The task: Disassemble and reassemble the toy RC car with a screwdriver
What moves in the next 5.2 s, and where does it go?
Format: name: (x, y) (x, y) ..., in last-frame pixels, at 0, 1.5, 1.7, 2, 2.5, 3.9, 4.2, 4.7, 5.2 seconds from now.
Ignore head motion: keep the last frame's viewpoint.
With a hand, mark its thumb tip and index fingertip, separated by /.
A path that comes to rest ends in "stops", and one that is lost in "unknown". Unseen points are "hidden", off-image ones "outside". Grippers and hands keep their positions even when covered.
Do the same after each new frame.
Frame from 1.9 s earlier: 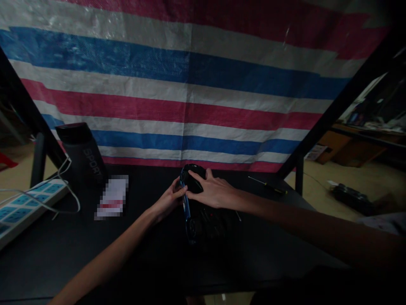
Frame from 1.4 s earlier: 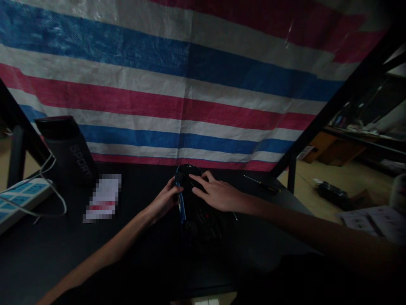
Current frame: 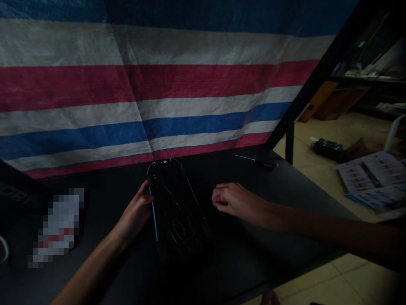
black-handled screwdriver: (224, 209) (224, 209) (224, 209) (224, 209) (212, 193) (206, 181) stops
right hand: (214, 205)/(215, 208) (190, 199)/(190, 198) (189, 199)/(189, 199) (195, 186)/(195, 189) (204, 188)/(201, 181) (202, 180)/(199, 180) (200, 177)/(200, 180) (198, 183)/(192, 176) (199, 180)/(198, 178)

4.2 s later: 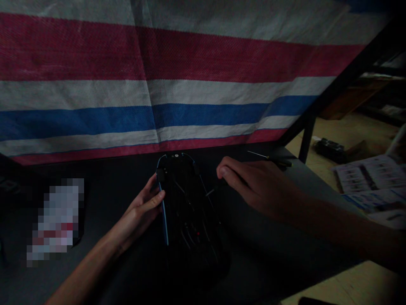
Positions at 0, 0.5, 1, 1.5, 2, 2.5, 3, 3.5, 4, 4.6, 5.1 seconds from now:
black-handled screwdriver: (227, 182) (222, 178) (225, 179) (223, 180) (223, 181) (227, 180) (228, 179) (229, 178) (250, 162) (240, 188) (231, 182)
right hand: (221, 175)/(219, 178) (219, 182)/(211, 173) (220, 178)/(216, 176) (217, 185)/(210, 178) (216, 182)/(214, 181) (216, 180)/(211, 179) (217, 177)/(221, 180) (217, 184)/(212, 181) (228, 168)/(229, 170) (241, 191)/(235, 192) (228, 185)/(226, 186)

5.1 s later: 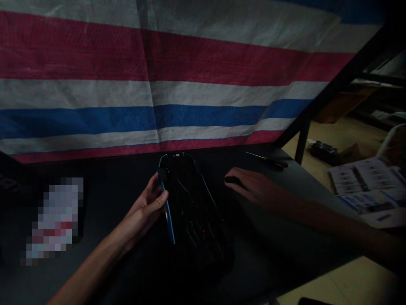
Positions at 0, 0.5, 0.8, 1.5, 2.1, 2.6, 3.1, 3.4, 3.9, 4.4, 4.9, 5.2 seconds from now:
black toy car chassis: (194, 213) (196, 225) (194, 226) (194, 218) (194, 220) stops
black-handled screwdriver: (232, 180) (175, 200) (176, 201) (189, 170) (184, 191) (182, 191) (181, 192) (180, 193) (180, 194) (183, 196) (183, 191) (181, 193)
right hand: (228, 185)/(225, 185) (172, 210)/(173, 204) (173, 210)/(172, 206) (173, 173)/(179, 177) (171, 202)/(166, 192) (169, 194)/(170, 191) (173, 200)/(166, 198) (171, 203)/(155, 193) (169, 200)/(166, 197) (169, 197)/(174, 194) (171, 193)/(168, 189) (160, 194)/(172, 189)

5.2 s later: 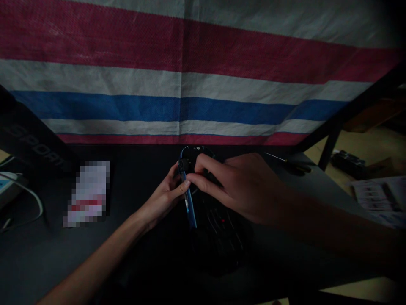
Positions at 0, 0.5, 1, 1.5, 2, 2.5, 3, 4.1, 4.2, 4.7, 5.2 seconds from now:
blue toy car body shell: (190, 205) (190, 206) (191, 206) (191, 206) (190, 207) (190, 210) (190, 214) (189, 202) (188, 203) (187, 201) (195, 194)
black toy car chassis: (213, 210) (214, 215) (215, 215) (215, 221) (214, 214) (213, 216) (211, 217) (209, 205) (208, 206) (208, 205) (215, 195)
black-handled screwdriver: (210, 178) (210, 180) (202, 185) (203, 190) (203, 180) (203, 202) (200, 173) (248, 192) (247, 189) (252, 197) (252, 197)
right hand: (192, 176)/(199, 174) (197, 186)/(191, 178) (196, 192)/(180, 181) (196, 194)/(182, 191) (193, 182)/(182, 173) (193, 190)/(175, 174) (184, 175)/(179, 165) (236, 182)/(233, 177) (236, 181)/(233, 176) (236, 179)/(233, 174) (241, 175)/(236, 173)

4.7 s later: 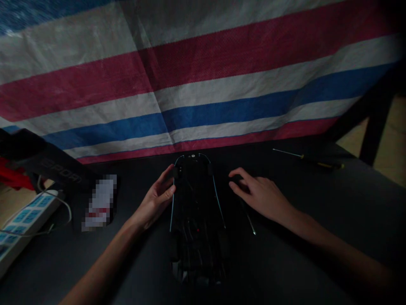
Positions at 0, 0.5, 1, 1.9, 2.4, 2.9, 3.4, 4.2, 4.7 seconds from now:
blue toy car body shell: (175, 212) (185, 204) (188, 199) (185, 205) (186, 202) (187, 201) (187, 203) (186, 207) (186, 207)
black toy car chassis: (197, 215) (206, 204) (207, 200) (206, 205) (206, 201) (208, 202) (208, 203) (208, 209) (208, 209)
left hand: (177, 187)/(174, 167) (185, 181)/(182, 161) (182, 177)/(183, 162) (182, 182)/(183, 166) stops
right hand: (231, 186)/(230, 180) (236, 181)/(233, 178) (237, 179)/(234, 177) (236, 181)/(232, 179) (238, 180)/(234, 178) (238, 186)/(235, 183) (238, 188)/(235, 185) (236, 189)/(232, 186) (236, 190)/(232, 187)

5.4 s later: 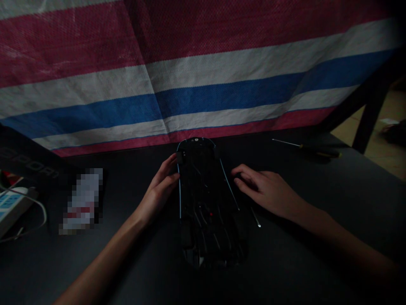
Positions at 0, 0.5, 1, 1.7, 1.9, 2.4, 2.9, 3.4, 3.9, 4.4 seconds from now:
black-handled screwdriver: (249, 199) (259, 177) (266, 166) (240, 153) (234, 157) (238, 154) (246, 157) (244, 161) (243, 154) (238, 156)
right hand: (236, 183)/(231, 178) (244, 177)/(245, 167) (261, 169)/(274, 156) (221, 147)/(233, 152) (221, 159)/(214, 156) (228, 157)/(227, 158) (232, 159)/(226, 154) (227, 160)/(224, 157) (227, 157)/(228, 158) (230, 156)/(220, 156)

